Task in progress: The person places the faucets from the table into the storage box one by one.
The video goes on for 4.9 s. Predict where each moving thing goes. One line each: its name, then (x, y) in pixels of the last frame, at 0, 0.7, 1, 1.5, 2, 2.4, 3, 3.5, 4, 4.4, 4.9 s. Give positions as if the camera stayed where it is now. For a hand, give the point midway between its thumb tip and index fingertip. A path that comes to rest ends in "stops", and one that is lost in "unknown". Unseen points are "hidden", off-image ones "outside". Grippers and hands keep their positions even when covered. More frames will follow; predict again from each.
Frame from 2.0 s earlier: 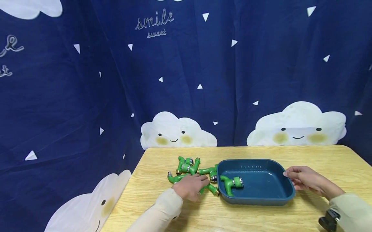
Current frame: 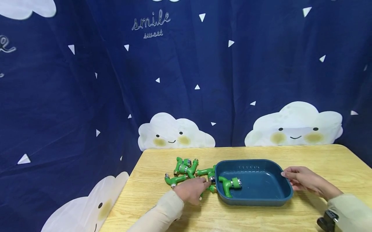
green faucet: (208, 188) (207, 187) (207, 187) (203, 186) (200, 182) (199, 179) (201, 176) (208, 174) (217, 170) (225, 169) (232, 169)
left hand: (206, 192) (206, 193) (207, 192) (202, 190) (201, 186) (200, 184) (204, 180) (210, 179) (219, 175) (229, 175) (234, 176)

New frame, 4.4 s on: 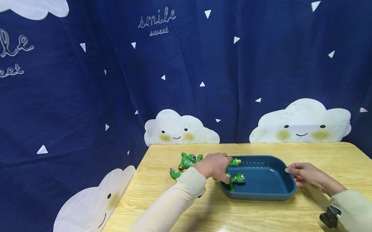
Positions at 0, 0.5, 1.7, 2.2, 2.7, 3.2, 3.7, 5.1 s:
green faucet: (229, 165) (235, 165) (247, 167) (251, 167) (252, 166) (255, 167) stops
left hand: (232, 171) (237, 172) (249, 176) (251, 178) (252, 178) (256, 179) stops

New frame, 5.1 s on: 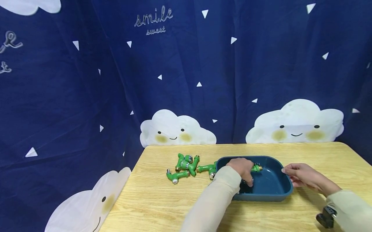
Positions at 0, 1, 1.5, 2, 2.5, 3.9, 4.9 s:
left hand: (252, 180) (253, 177) (252, 180) (250, 180) (250, 169) (231, 158) (212, 162)

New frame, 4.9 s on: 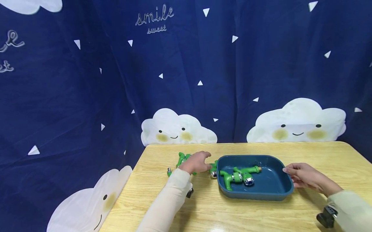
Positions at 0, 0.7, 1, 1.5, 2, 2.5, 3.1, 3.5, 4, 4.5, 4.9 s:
green faucet: (213, 168) (213, 168) (213, 168) (214, 166) (215, 166) hidden hidden hidden (214, 165) (213, 162) (213, 160)
left hand: (213, 161) (217, 165) (217, 166) (219, 167) (219, 169) (216, 173) (216, 174) (216, 173) (216, 174) (215, 164) (216, 163)

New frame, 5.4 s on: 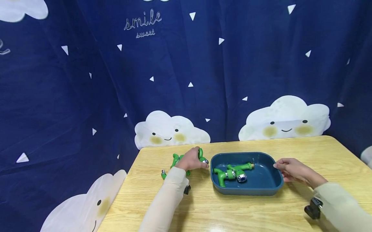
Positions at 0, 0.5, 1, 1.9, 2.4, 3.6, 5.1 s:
green faucet: (201, 156) (200, 155) (206, 153) (225, 159) (229, 160) (244, 162) (263, 170)
left hand: (206, 158) (206, 159) (211, 156) (229, 163) (233, 166) (247, 172) (267, 176)

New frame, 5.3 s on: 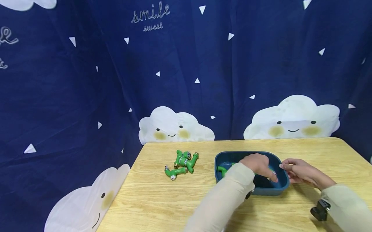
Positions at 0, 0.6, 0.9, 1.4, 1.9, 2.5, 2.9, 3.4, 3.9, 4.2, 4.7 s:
green faucet: (270, 171) (269, 176) (266, 179) (264, 180) (263, 179) (263, 179) (264, 179) (262, 177) stops
left hand: (274, 176) (273, 177) (271, 177) (271, 175) (271, 176) (271, 176) (272, 176) (272, 174) (272, 170) (268, 169) (257, 167)

